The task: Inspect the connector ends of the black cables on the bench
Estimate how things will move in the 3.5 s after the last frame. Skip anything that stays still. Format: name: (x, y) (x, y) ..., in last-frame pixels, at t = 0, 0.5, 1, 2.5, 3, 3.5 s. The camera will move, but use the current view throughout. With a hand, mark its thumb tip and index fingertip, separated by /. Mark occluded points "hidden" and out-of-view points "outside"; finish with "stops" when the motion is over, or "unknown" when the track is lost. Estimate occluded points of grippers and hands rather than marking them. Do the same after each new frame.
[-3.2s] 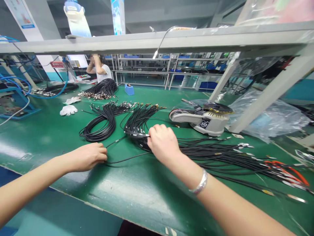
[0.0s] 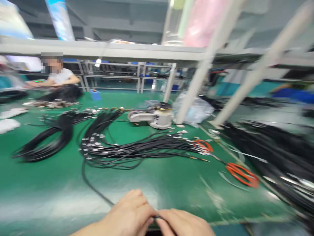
single black cable with metal connector: (109, 202) outside (209, 222) outside (130, 202) (119, 187)
left hand: (152, 220)/(156, 219) outside (221, 229)/(206, 231) outside (179, 227)/(176, 204) (92, 165)/(96, 146)

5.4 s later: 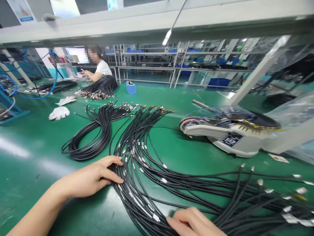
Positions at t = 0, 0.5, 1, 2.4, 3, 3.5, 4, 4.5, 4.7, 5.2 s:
bundle of long black cables with white labels: (169, 200) (167, 198) (172, 203) (151, 206) (143, 203) (144, 198) (148, 205) (146, 211) (145, 216) (151, 219)
left hand: (108, 178)/(123, 182) (106, 171)/(127, 172) (113, 172)/(134, 172) (115, 164)/(124, 164) (97, 164)/(105, 174) (114, 157)/(120, 155) (116, 156)/(114, 141) (110, 142)/(109, 138) (108, 144)/(108, 143) (119, 147)/(118, 151)

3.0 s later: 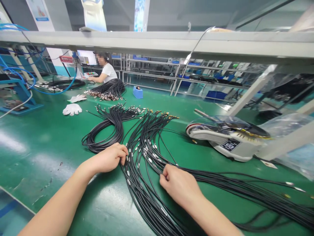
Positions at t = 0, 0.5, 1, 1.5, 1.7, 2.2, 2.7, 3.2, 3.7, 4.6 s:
bundle of long black cables with white labels: (162, 190) (162, 187) (166, 192) (167, 192) (168, 194) (172, 194) (175, 188) (180, 185) (188, 191) (186, 199)
left hand: (117, 157)/(124, 166) (129, 153)/(134, 151) (131, 152)/(128, 139) (128, 138)/(125, 136) (125, 141)/(125, 140) (134, 144)/(133, 148) (138, 143)/(139, 146) (142, 148)/(140, 148) (143, 148)/(141, 147) (139, 173)/(142, 174)
right hand: (163, 175)/(164, 178) (144, 165)/(143, 161) (133, 181)/(141, 176) (140, 184)/(140, 184) (138, 181)/(137, 179) (142, 175)/(140, 177) (148, 167)/(145, 172) (152, 168)/(152, 170) (157, 163)/(156, 166) (148, 175)/(144, 159)

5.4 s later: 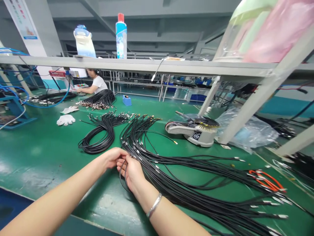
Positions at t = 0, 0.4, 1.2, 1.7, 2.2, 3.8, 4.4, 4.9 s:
single black cable with metal connector: hidden hidden hidden hidden hidden (194, 216) outside outside
left hand: (131, 156)/(124, 157) (126, 146)/(128, 146) (124, 147)/(124, 144) unknown
right hand: (128, 155)/(122, 156) (127, 174)/(125, 183) (234, 209)/(249, 223) (261, 206)/(278, 223) (172, 158)/(176, 170) outside outside outside

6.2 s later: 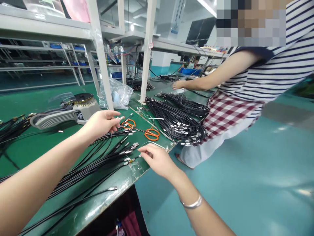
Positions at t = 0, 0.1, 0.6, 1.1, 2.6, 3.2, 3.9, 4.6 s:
bundle of long black cables with white labels: (49, 184) (49, 184) (49, 184) (49, 184) outside outside outside hidden
single black cable with metal connector: (101, 180) (99, 181) (128, 164) (131, 171) hidden hidden hidden hidden
left hand: (121, 123)/(123, 118) (120, 123)/(121, 114) (125, 164)/(128, 169) (132, 170)/(134, 177) (63, 184)/(71, 185) (72, 181)/(77, 162) (43, 169)/(52, 165) unknown
right hand: (142, 153)/(138, 153) (139, 155)/(134, 153) (137, 160)/(136, 162) (140, 166)/(140, 171) (97, 191)/(94, 180) (89, 181)/(94, 166) (45, 181)/(59, 169) unknown

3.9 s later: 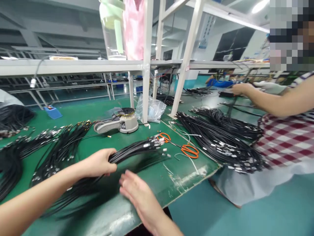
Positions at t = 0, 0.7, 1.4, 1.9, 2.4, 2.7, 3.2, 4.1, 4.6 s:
bundle of long black cables with white labels: (61, 190) hidden hidden hidden hidden hidden hidden outside outside
left hand: (113, 167)/(117, 165) outside unknown

